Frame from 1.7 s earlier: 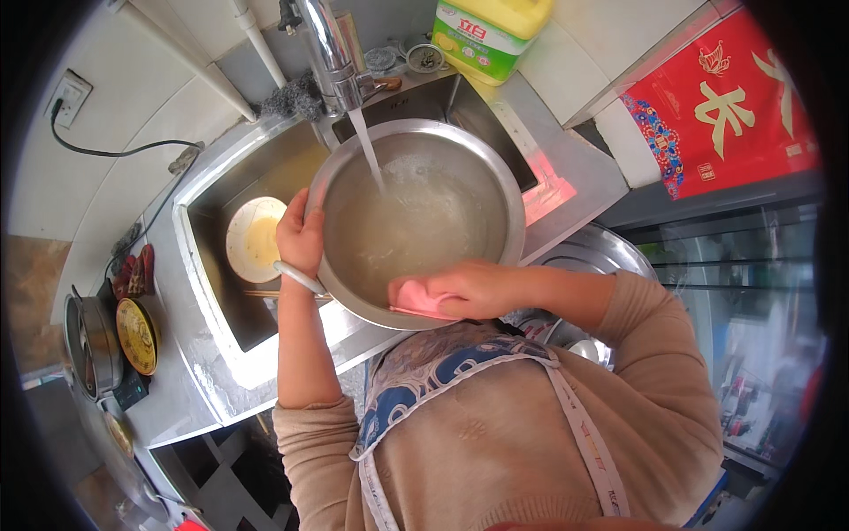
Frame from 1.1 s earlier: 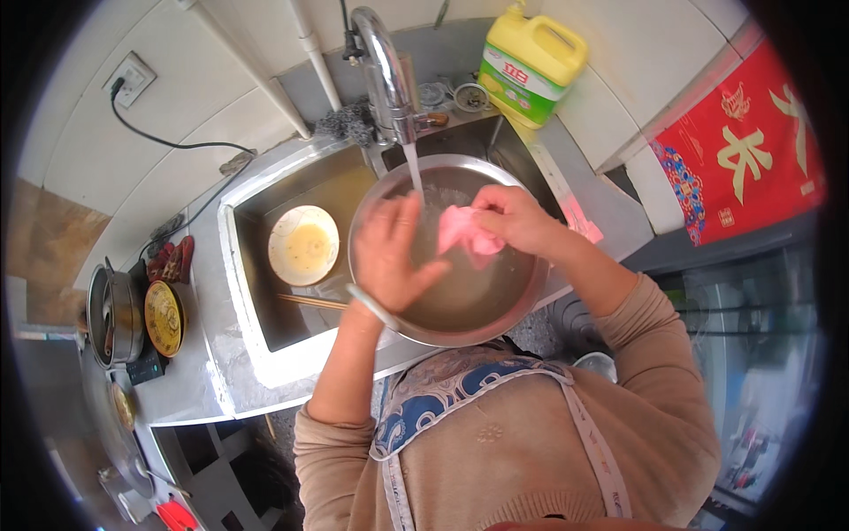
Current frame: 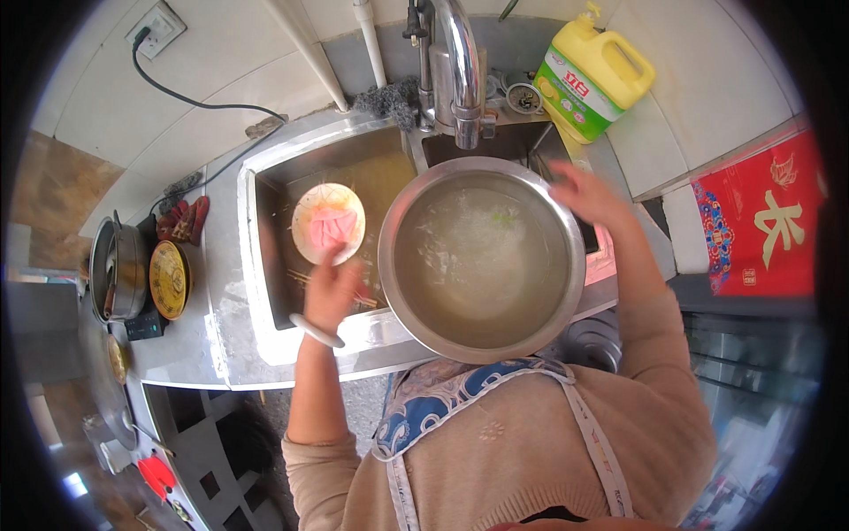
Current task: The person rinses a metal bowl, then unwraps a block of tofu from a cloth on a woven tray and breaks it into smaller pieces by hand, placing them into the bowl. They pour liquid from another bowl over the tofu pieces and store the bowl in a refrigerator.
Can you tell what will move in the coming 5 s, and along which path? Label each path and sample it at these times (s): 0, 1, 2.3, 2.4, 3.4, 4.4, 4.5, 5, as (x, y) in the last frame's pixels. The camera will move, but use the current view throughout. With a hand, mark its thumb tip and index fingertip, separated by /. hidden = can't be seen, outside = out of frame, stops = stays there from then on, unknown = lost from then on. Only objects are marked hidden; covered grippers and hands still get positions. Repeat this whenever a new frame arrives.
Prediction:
steel mixing bowl: (480, 260) (304, 477) outside outside outside outside outside outside
left hand: (358, 258)/(345, 247) (308, 517)/(290, 511) outside outside outside outside outside outside
right hand: (553, 194)/(553, 168) (315, 397)/(302, 393) outside outside outside outside outside outside

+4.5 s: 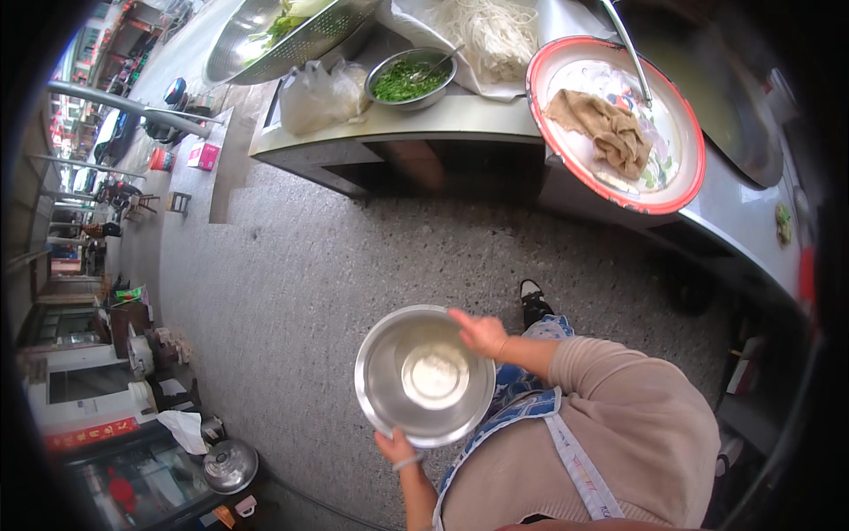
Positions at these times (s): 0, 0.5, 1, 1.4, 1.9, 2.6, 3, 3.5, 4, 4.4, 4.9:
steel mixing bowl: (424, 376) (420, 391) (465, 283) (433, 345) (407, 477) (338, 511) (259, 460) (280, 406) (239, 483) (261, 526) outside
left hand: (397, 428)/(385, 423) (371, 402)/(358, 401) (406, 287)/(406, 279) (401, 407)/(386, 404) outside outside (432, 529)/(437, 529) outside outside outside outside
right hand: (463, 334)/(451, 312) (470, 362)/(463, 355) (519, 263)/(513, 250) (488, 310)/(480, 307) (442, 454)/(444, 453) (349, 493)/(349, 491) (263, 442)/(266, 443) (270, 402)/(273, 398) (239, 474)/(238, 473) (252, 517)/(254, 516) outside

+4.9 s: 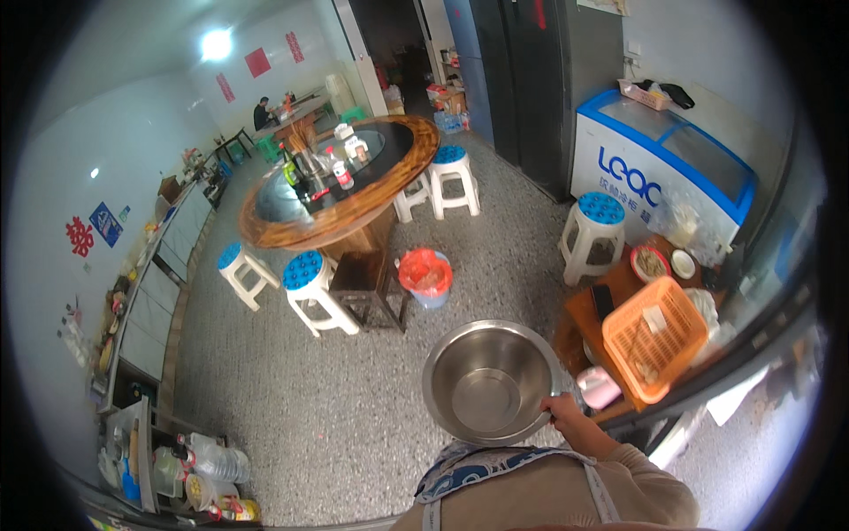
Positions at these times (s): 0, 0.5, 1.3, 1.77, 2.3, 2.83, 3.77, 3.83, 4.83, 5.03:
steel mixing bowl: (492, 382) (529, 257) (502, 136) (502, 113) (454, 110) (425, 106) (405, 89) (404, 89) (403, 80) (400, 79)
left hand: (372, 505)/(367, 502) (426, 269)/(424, 273) (479, 144)/(479, 147) (485, 116)/(482, 118) (447, 117)/(445, 120) (428, 109)/(429, 112) (402, 92)/(403, 94) (400, 91)/(401, 93) (396, 81)/(396, 83) (394, 81)/(394, 83)
right hand: (540, 404)/(544, 404) (558, 284)/(559, 284) (526, 142)/(530, 141) (527, 121)/(530, 120) (484, 103)/(483, 105) (468, 104)/(469, 105) (451, 100)/(452, 100) (440, 93)/(441, 95) (421, 54)/(421, 53) (423, 40)/(423, 38)

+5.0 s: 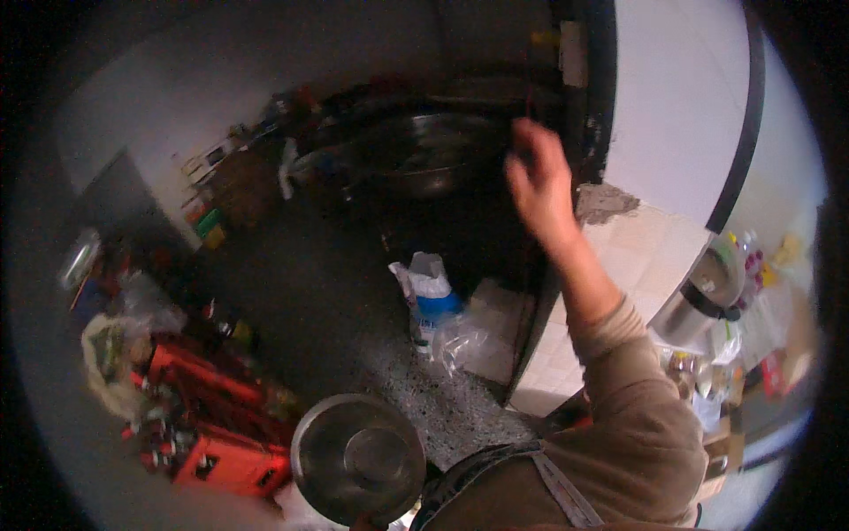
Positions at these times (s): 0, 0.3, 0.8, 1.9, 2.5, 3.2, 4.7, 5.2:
steel mixing bowl: (358, 459) (304, 387) (288, 304) (345, 143) (405, 111) (430, 107) (418, 121) (415, 124)
left hand: (367, 509)/(368, 510) (292, 430)/(297, 434) (268, 326)/(269, 330) (321, 151)/(325, 150) (388, 111)/(395, 110) (429, 99)/(437, 100) (415, 108)/(424, 109) (421, 111)/(430, 113)
right hand: (517, 165)/(524, 133) (557, 73)/(574, 46) (406, 307)/(415, 313) (355, 140)/(363, 140) (422, 143)/(426, 146) (425, 84)/(428, 85) (357, 153)/(361, 147) (358, 153)/(358, 153)

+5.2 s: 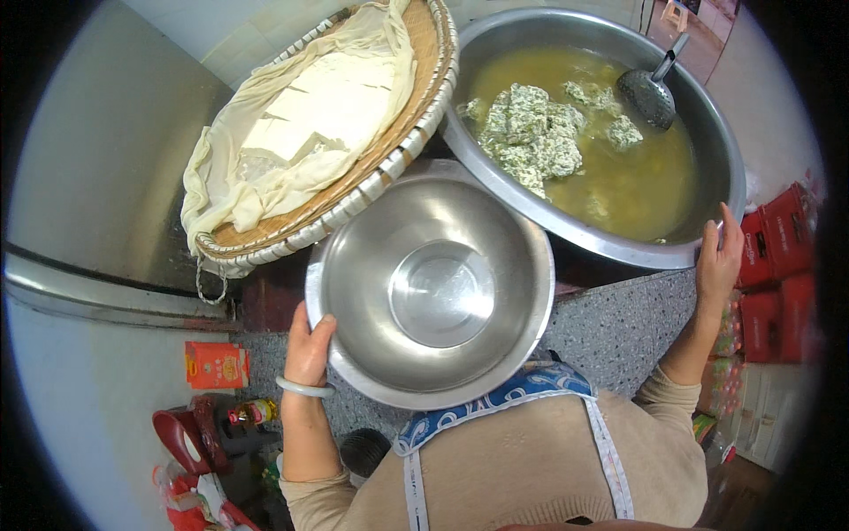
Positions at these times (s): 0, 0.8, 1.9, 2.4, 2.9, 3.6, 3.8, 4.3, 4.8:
steel mixing bowl: (430, 283) (291, 260) stops
cream cheesecloth: (302, 133) (302, 133) (305, 159) (294, 153) (319, 157) (319, 157) (319, 157) (319, 157) (319, 167)
flat tofu slab: hidden (228, 148) (244, 119) (249, 103) (219, 68) (373, 262) (415, 309) hidden hidden
left hand: (331, 316)/(325, 293) (198, 143)/(204, 137) (236, 115)/(236, 115) (228, 104)/(229, 107) (246, 118)/(244, 109) (293, 118)/(290, 127) (291, 119)/(291, 132) stops
right hand: (716, 227)/(724, 208) (402, 197)/(385, 158) (249, 107)/(270, 95) (265, 105)/(283, 91) (265, 47)/(287, 34) (451, 309)/(457, 277) (435, 326)/(447, 294) (347, 158)/(343, 134) (312, 193)/(324, 184)

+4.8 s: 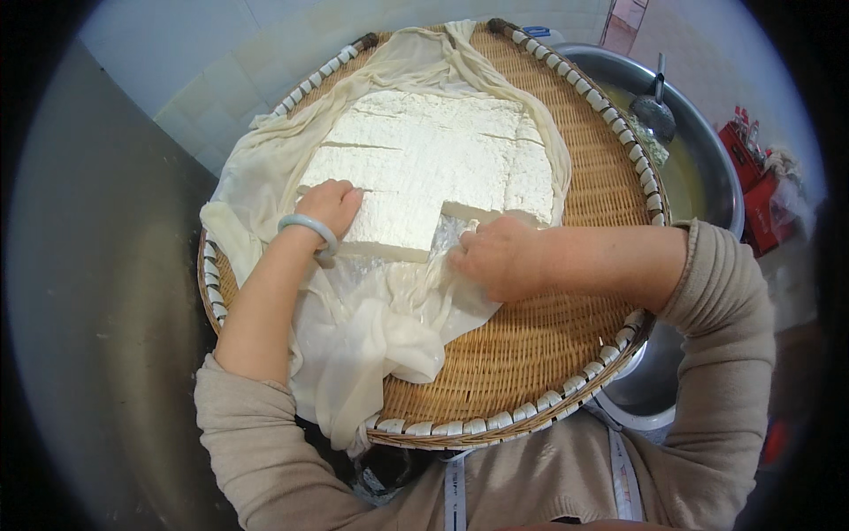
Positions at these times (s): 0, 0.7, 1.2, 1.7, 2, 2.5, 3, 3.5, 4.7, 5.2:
cream cheesecloth: (387, 246) (388, 243) (388, 220) (419, 200) (402, 199) (412, 199) (417, 202) (415, 201) (429, 191) (463, 218)
small tofu wedge: hidden hidden (518, 130) (455, 73) (457, 75) (460, 79) (681, 288) (655, 355) stops
square tofu chunk: hidden hidden hidden hidden hidden (536, 196) (536, 196) (536, 196) (453, 145) (686, 110)
left hand: (357, 193)/(351, 199) (359, 194)/(348, 207) (384, 150)/(371, 144) (432, 57)/(444, 85) (415, 86)/(416, 90) (469, 74)/(460, 69) (519, 137)/(504, 133) (556, 108)/(549, 110) (437, 133)/(425, 116) (550, 106)/(534, 61)
right hand: (484, 283)/(482, 267) (521, 263)/(516, 256) (547, 133)/(553, 138) (512, 31)/(514, 47) (438, 21)/(434, 39) (574, 92)/(572, 100) (669, 307)/(663, 290) (634, 194)/(637, 175) (537, 83)/(524, 85) (640, 104)/(601, 91)

